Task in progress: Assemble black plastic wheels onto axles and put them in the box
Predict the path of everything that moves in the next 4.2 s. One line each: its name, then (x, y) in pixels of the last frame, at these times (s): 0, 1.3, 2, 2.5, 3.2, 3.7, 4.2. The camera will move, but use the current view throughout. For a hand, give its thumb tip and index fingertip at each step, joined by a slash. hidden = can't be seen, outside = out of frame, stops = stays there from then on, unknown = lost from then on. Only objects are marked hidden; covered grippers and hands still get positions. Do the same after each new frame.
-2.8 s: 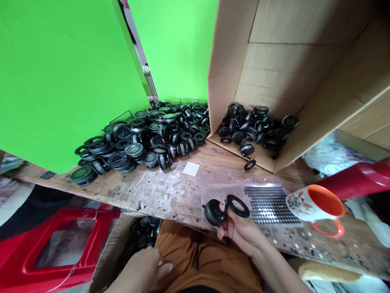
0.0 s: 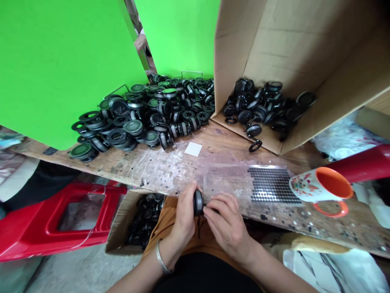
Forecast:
black plastic wheel with arm and ring: (203, 203) (207, 205) (206, 206) (206, 206) (218, 199) (207, 197) (209, 199)
right hand: (211, 216)/(201, 212) (255, 176)/(254, 179) (219, 198)/(217, 201) (218, 198)/(217, 202) (229, 195)/(225, 197) (251, 170)/(248, 173) (233, 181)/(233, 184)

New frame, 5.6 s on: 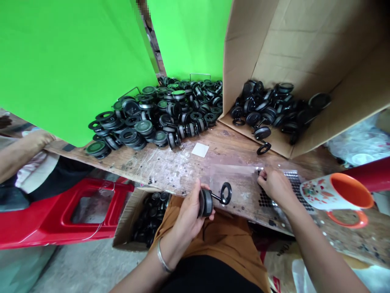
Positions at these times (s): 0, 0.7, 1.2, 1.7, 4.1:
black plastic wheel with arm and ring: (213, 199) (209, 200) (202, 188) (198, 191) (188, 184)
right hand: (262, 177)/(261, 179) (225, 196)/(220, 197) (217, 194)/(208, 191) (233, 188)/(225, 182) (178, 165)/(184, 167)

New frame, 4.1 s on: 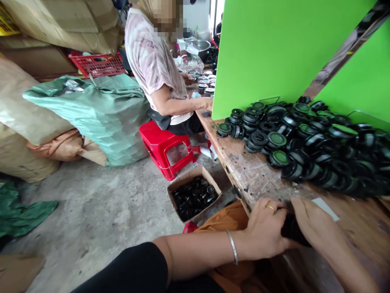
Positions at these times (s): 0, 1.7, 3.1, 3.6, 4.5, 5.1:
right hand: (295, 198)/(291, 203) outside outside outside outside outside

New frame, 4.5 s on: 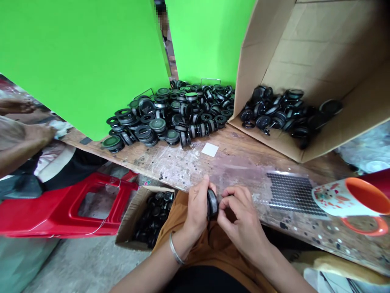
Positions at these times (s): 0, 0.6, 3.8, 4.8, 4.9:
black plastic wheel with arm and ring: (216, 205) (216, 202) (294, 192) (262, 193) (259, 193)
left hand: (209, 177)/(215, 198) (205, 177)/(212, 193) (282, 160)/(282, 186) (248, 163)/(253, 182) (245, 163)/(250, 182)
right hand: (225, 209)/(223, 212) (229, 210)/(224, 210) (309, 204)/(309, 204) (272, 203)/(268, 198) (267, 204)/(263, 198)

